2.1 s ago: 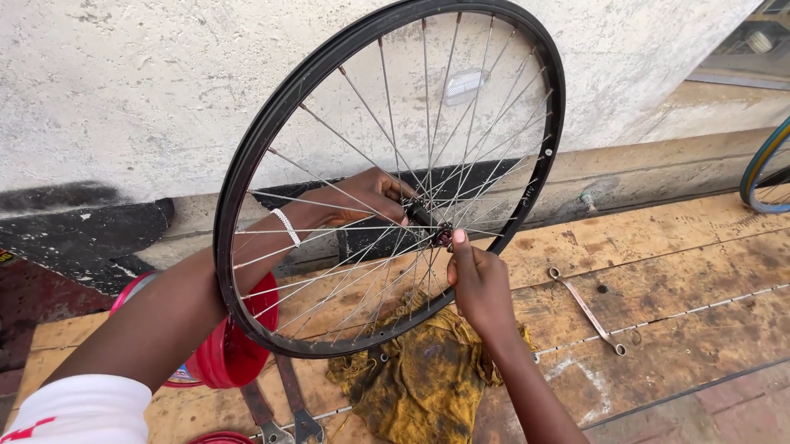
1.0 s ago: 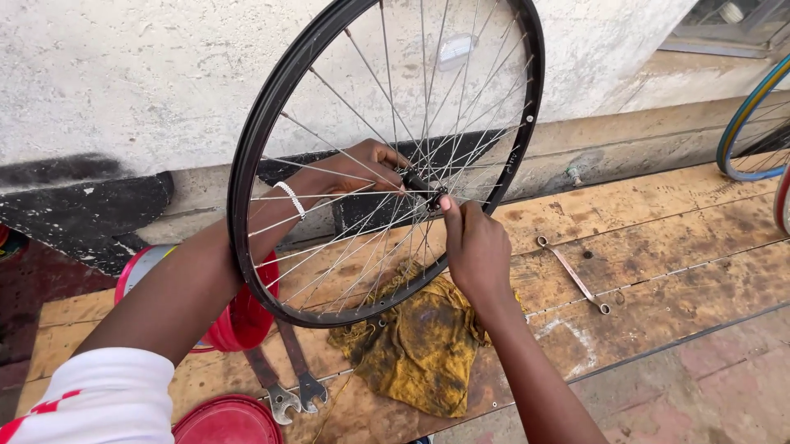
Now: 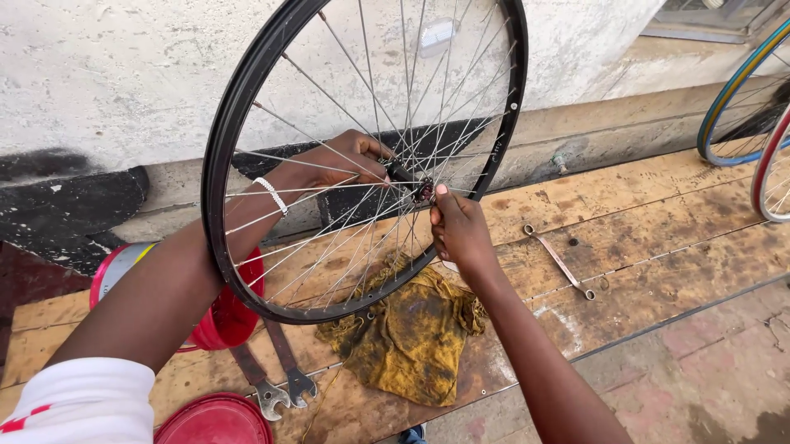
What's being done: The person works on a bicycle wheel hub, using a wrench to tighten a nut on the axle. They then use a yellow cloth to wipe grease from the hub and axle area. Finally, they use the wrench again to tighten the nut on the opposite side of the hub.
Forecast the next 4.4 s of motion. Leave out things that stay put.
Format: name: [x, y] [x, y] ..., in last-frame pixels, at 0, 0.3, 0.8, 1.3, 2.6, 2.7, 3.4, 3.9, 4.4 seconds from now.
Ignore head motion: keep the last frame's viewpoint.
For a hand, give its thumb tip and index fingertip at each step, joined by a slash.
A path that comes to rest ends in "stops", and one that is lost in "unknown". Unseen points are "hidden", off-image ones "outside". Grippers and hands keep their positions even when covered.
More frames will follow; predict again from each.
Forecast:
right hand: [443, 187]/[436, 223] [431, 193]/[433, 219] [438, 190]/[429, 224] [440, 199]/[444, 204] [435, 200]/[432, 225] [443, 192]/[435, 218] [435, 200]/[433, 222] [443, 191]/[430, 218] [430, 201]/[437, 216]

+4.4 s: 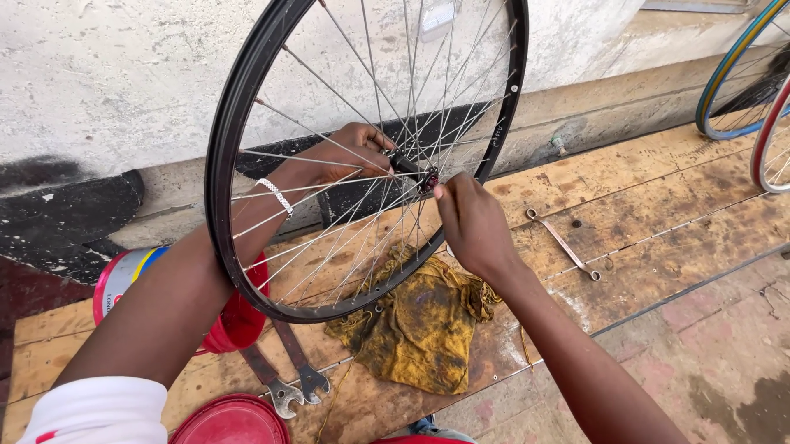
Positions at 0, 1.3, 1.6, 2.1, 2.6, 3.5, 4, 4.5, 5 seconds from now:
right hand: [438, 191]/[445, 206] [436, 190]/[446, 206] [435, 191]/[441, 205] [435, 194]/[444, 203] [447, 184]/[440, 212] [446, 182]/[435, 210] [447, 183]/[439, 209] [437, 189]/[442, 213] [446, 178]/[439, 208]

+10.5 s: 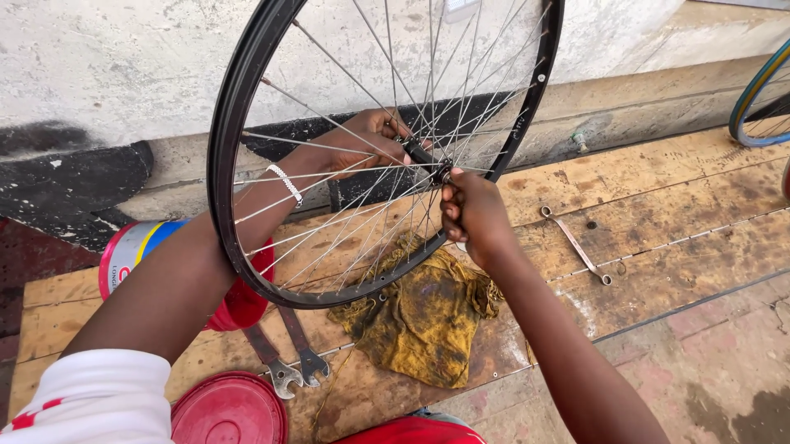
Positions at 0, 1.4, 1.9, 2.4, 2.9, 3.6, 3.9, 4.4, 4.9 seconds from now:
left hand: [414, 163]/[414, 136] [400, 138]/[404, 144] [403, 139]/[404, 140] [402, 137]/[413, 124] [409, 138]/[408, 146] [414, 134]/[406, 148] [409, 138]/[410, 140] [409, 131]/[409, 135] [408, 150]/[407, 135]
right hand: [459, 171]/[447, 195] [456, 177]/[466, 173] [454, 186]/[460, 178] [460, 185]/[459, 182] [460, 184]/[462, 180] [456, 187]/[459, 183] [457, 181]/[456, 188] [455, 183]/[459, 178] [457, 173]/[448, 194]

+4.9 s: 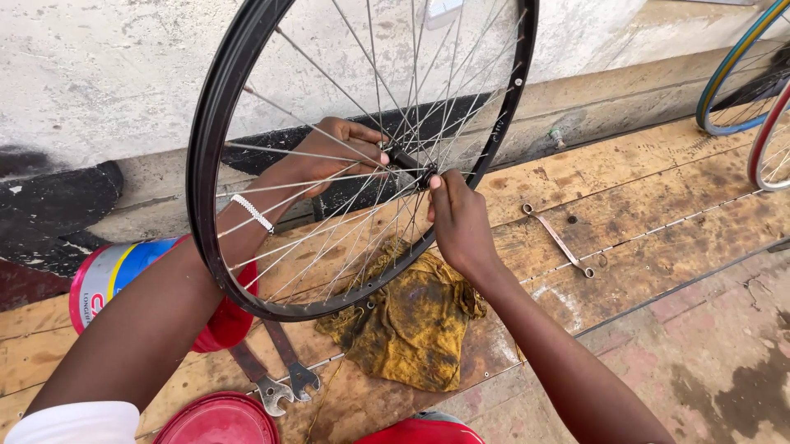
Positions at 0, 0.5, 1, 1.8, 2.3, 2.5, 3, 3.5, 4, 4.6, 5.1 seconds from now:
right hand: [437, 180]/[431, 201] [439, 180]/[432, 204] [442, 177]/[435, 194] [429, 192]/[439, 193] [424, 194]/[437, 197] [428, 189]/[437, 198] [430, 191]/[443, 195] [430, 194]/[440, 192] [429, 193]/[440, 196] [427, 190]/[438, 201] [441, 180]/[433, 197]

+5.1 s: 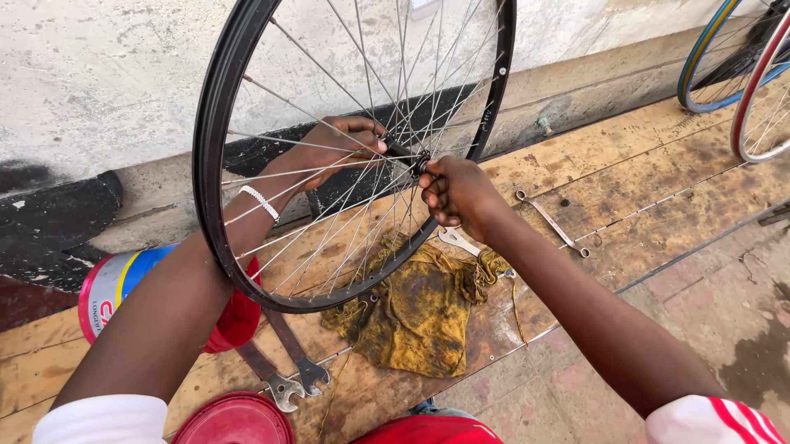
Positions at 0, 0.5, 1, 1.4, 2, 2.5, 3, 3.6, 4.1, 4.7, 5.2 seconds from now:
greasy yellow cloth: [410, 307] [410, 307] [410, 307] [410, 307] [410, 307] [410, 307] [410, 307] [410, 307] [415, 305] [429, 305] [431, 304]
left hand: [383, 145]/[385, 136] [383, 145]/[386, 136] [383, 142]/[387, 134] [383, 146]/[387, 136] [385, 146]/[386, 136] [386, 146]/[386, 136] [387, 145]/[389, 138] [253, 102]/[309, 73] unknown
right hand: [432, 166]/[426, 183] [430, 165]/[424, 188] [431, 183]/[437, 177] [428, 169]/[426, 185] [427, 175]/[428, 188] [427, 182]/[435, 181] [430, 171]/[427, 188] [508, 192]/[486, 217] [507, 257]/[508, 257] [492, 235]/[469, 224] [459, 242]/[458, 226]

